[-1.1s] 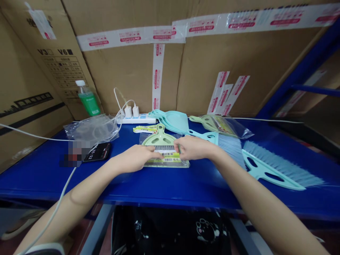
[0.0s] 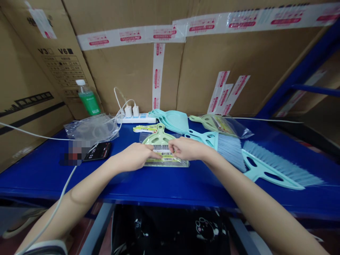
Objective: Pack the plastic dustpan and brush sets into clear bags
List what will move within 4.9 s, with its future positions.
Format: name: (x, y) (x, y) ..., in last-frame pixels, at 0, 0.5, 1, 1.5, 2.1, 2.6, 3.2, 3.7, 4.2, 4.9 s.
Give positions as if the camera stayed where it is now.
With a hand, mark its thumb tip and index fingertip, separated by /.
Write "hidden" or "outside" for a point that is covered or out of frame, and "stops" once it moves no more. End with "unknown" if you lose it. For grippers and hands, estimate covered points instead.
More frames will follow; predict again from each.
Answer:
left hand: (143, 156)/(159, 159) (138, 152)/(150, 159) (134, 151)/(143, 159) (135, 151)/(141, 160) (137, 152)/(141, 159) (139, 150)/(141, 157) (144, 151)/(143, 157) (148, 157)/(161, 159) stops
right hand: (176, 155)/(171, 155) (183, 155)/(175, 156) (186, 157)/(179, 154) (187, 157)/(179, 154) (189, 158)/(180, 154) (183, 156)/(178, 156) (164, 156)/(164, 154) stops

